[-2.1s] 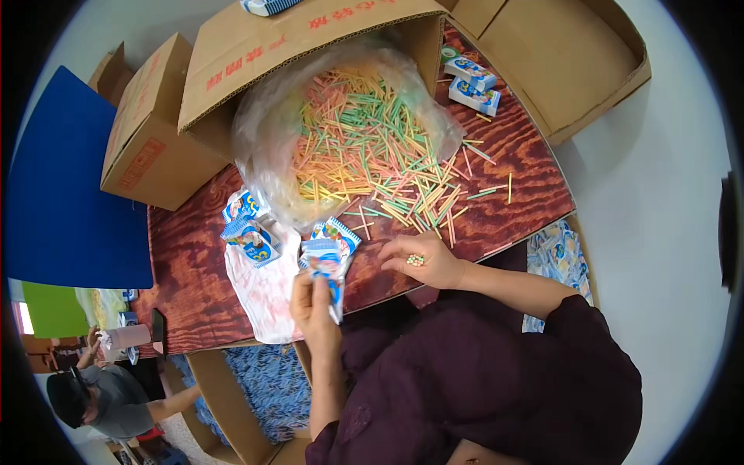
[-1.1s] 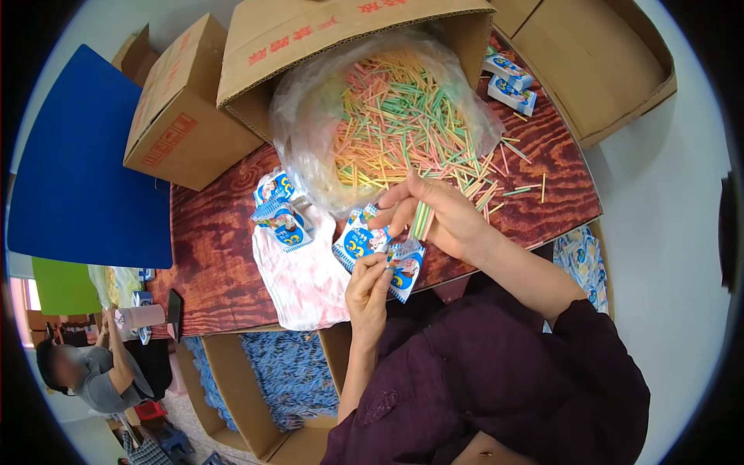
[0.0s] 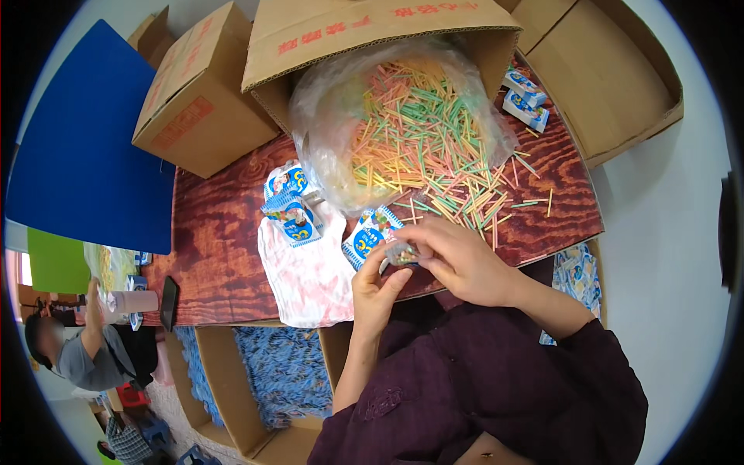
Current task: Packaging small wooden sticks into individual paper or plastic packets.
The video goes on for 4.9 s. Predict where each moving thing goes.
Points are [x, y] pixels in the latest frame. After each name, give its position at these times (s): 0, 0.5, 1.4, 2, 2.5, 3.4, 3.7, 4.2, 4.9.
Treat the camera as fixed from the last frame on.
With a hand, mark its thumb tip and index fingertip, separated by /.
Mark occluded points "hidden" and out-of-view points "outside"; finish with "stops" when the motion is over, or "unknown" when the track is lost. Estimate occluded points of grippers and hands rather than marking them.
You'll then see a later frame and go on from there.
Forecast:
blue and white printed packet: [401, 255] [309, 236] [296, 226] stops
left hand: [401, 267]/[400, 251] [301, 235]/[306, 233] [538, 279]/[584, 203] [593, 99]/[568, 64] [572, 228]/[556, 190] [406, 263]/[410, 245] [395, 249]/[368, 217] [394, 255]/[358, 227] [376, 250]/[374, 250]
right hand: [426, 264]/[403, 237] [414, 276]/[401, 255] [442, 266]/[432, 257] [449, 276]/[439, 267] [452, 270]/[443, 262] [454, 268]/[447, 259] [445, 268]/[437, 259] [441, 263]/[436, 254] [399, 232]/[408, 245]

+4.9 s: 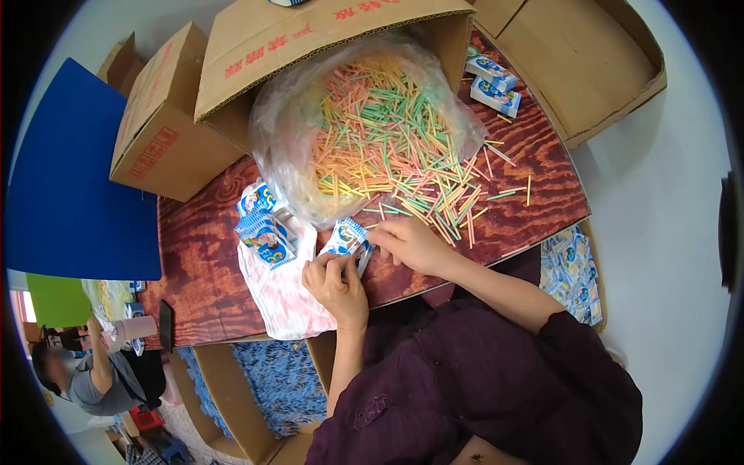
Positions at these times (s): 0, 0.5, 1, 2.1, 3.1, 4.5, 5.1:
blue and white printed packet: [346, 244] [346, 248] [360, 246] [359, 259] [349, 256] [326, 255] [325, 259]
bunch of colored sticks: hidden hidden hidden hidden [419, 153] [422, 216] [428, 170]
left hand: [350, 258]/[348, 259] [339, 268]/[339, 264] [367, 261]/[357, 242] [353, 268]/[354, 268] [338, 270]/[340, 266] [325, 263]/[330, 252] [324, 269]/[328, 261]
right hand: [369, 239]/[381, 250] [358, 227]/[366, 239] [373, 256]/[374, 246] [373, 175]/[370, 154] [409, 137]/[408, 147] [402, 216]/[404, 217] [421, 172]/[422, 167]

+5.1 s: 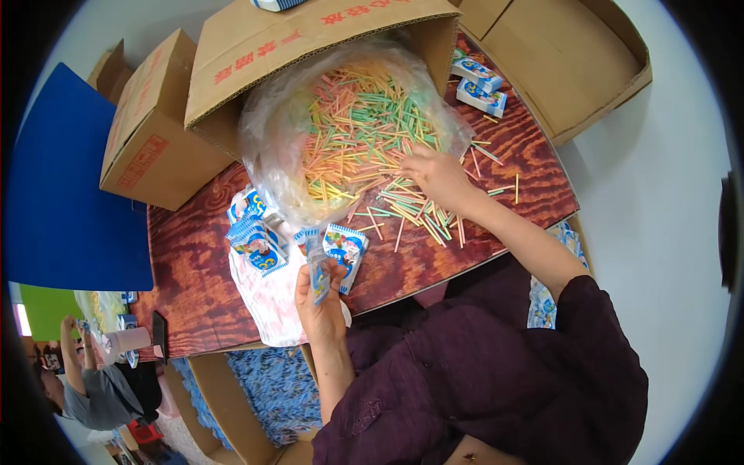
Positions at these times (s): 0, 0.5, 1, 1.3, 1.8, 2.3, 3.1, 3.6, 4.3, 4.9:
blue and white printed packet: [316, 265] [328, 261] [323, 275] [329, 281] [387, 277] [383, 270] [378, 282] [390, 287] stops
bunch of colored sticks: [416, 172] [413, 207] [413, 249] [412, 249] [415, 228] [393, 265] [381, 269] [394, 276] [389, 270] [393, 267]
few pale colored sticks: hidden hidden hidden hidden hidden hidden hidden hidden [440, 176] [410, 255]
left hand: [316, 274]/[320, 266] [326, 271]/[330, 261] [322, 283]/[325, 273] [327, 287]/[330, 278] [373, 284]/[377, 276] [372, 280]/[371, 265] [367, 284]/[366, 267] [374, 290]/[373, 276] [370, 286]/[370, 272] [373, 284]/[375, 275]
right hand: [409, 175]/[409, 170] [403, 205]/[399, 211] [393, 261]/[391, 244] [391, 259]/[390, 247] [415, 174]/[390, 198] [370, 283]/[346, 257] [454, 193]/[456, 192] [458, 194]/[453, 190] [449, 190]/[444, 185] [439, 252]/[444, 242]

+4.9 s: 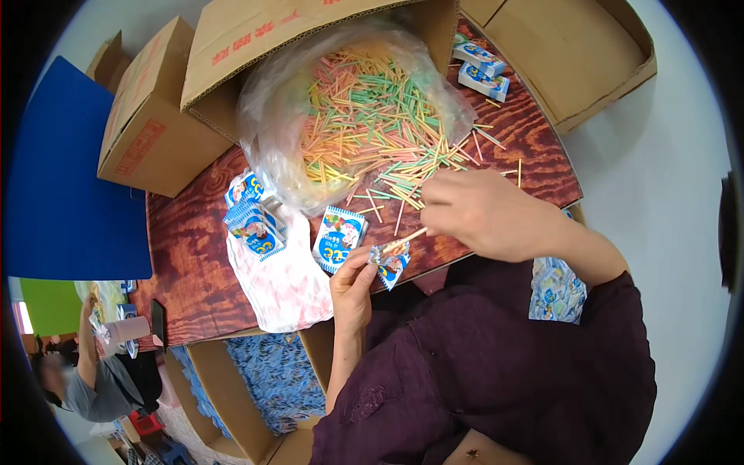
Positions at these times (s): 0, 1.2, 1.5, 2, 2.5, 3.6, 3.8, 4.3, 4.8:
blue and white printed packet: [391, 264] [373, 278] [266, 244] [264, 238] stops
blue and white printed packet: [339, 238] [339, 238] [339, 238] [342, 231] [339, 235] [341, 242] [346, 242] [340, 243] [325, 243]
bunch of colored sticks: hidden hidden hidden hidden hidden hidden [420, 135] [401, 130] [397, 144]
left hand: [374, 267]/[376, 257] [363, 273]/[368, 266] [245, 244]/[250, 232] [352, 252]/[344, 239] [341, 252]/[340, 249] [339, 256]/[342, 257] [339, 254]/[343, 255] [332, 256]/[336, 256] [320, 257]/[325, 256]
right hand: [442, 233]/[447, 223] [389, 282]/[364, 268] [394, 262]/[381, 251] [410, 237]/[403, 231] [393, 237]/[388, 235] [405, 167]/[415, 150] [401, 162]/[415, 138] [405, 135]/[410, 133] [395, 147]/[386, 151]

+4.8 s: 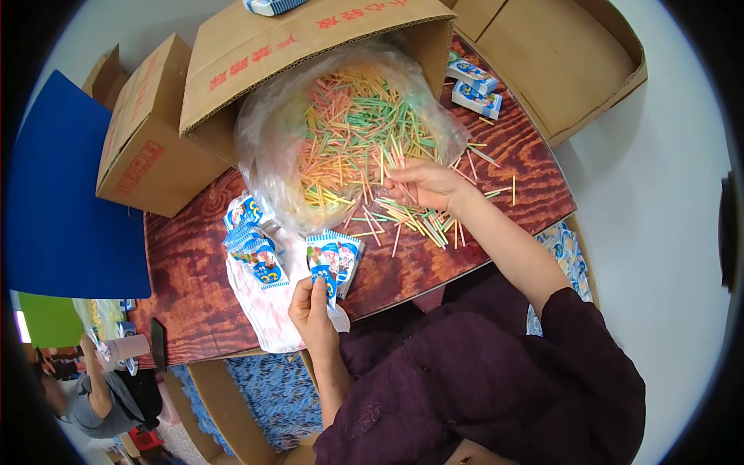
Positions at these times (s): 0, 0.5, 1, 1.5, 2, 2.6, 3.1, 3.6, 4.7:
blue and white printed packet: [324, 267] [330, 265] [336, 250] [332, 252] [361, 254] [414, 241] [383, 182] [347, 225] [389, 283]
bunch of colored sticks: [392, 166] [398, 178] [391, 198] [402, 178] [407, 234] [405, 240] [403, 245] [416, 253] [413, 228]
left hand: [319, 280]/[325, 279] [323, 280]/[328, 279] [330, 269]/[335, 267] [327, 273]/[333, 273] [360, 264]/[373, 249] [396, 254]/[394, 249] [369, 193]/[374, 190] [342, 237]/[345, 231] [374, 291]/[374, 289]
right hand: [390, 170]/[381, 174] [383, 163]/[374, 173] [382, 181]/[365, 192] [378, 189]/[378, 193] [384, 240]/[387, 239] [381, 253]/[379, 243] [386, 255]/[379, 226] [392, 263]/[389, 255] [408, 181]/[390, 205]

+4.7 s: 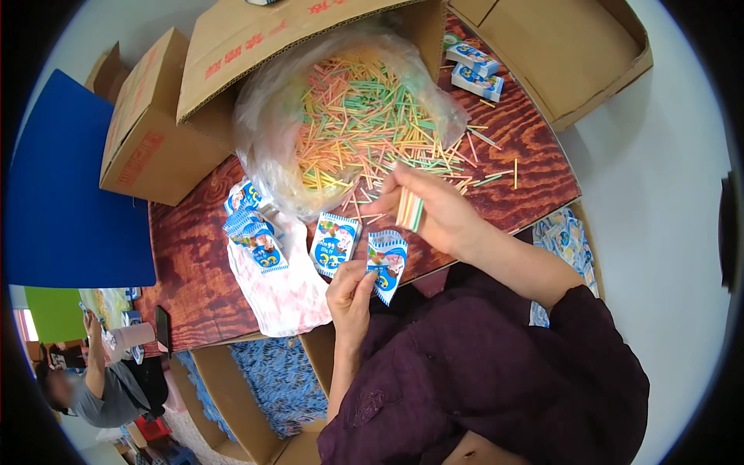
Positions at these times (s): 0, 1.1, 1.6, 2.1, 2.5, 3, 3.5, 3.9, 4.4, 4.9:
blue and white printed packet: [386, 265] [376, 269] [258, 244] [262, 255] stops
blue and white printed packet: [335, 243] [335, 243] [335, 243] [335, 233] [338, 240] [379, 240] [388, 268] [382, 261] [358, 251] [343, 252]
bunch of colored sticks: hidden hidden hidden hidden hidden hidden hidden hidden [411, 157] [394, 149]
left hand: [373, 274]/[373, 272] [380, 276]/[378, 256] [252, 247]/[242, 243] [347, 251]/[336, 244] [329, 249]/[328, 255] [373, 268]/[371, 255] [372, 267]/[371, 272] [368, 263]/[368, 264] [346, 261]/[348, 261] [337, 265]/[336, 259]
right hand: [405, 162]/[387, 185] [396, 269]/[366, 257] [389, 270]/[380, 263] [409, 217]/[401, 221] [406, 225]/[399, 227] [373, 238]/[368, 239] [380, 245]/[390, 247] [383, 249]/[399, 243] [398, 189]/[402, 166] [393, 157]/[401, 155]

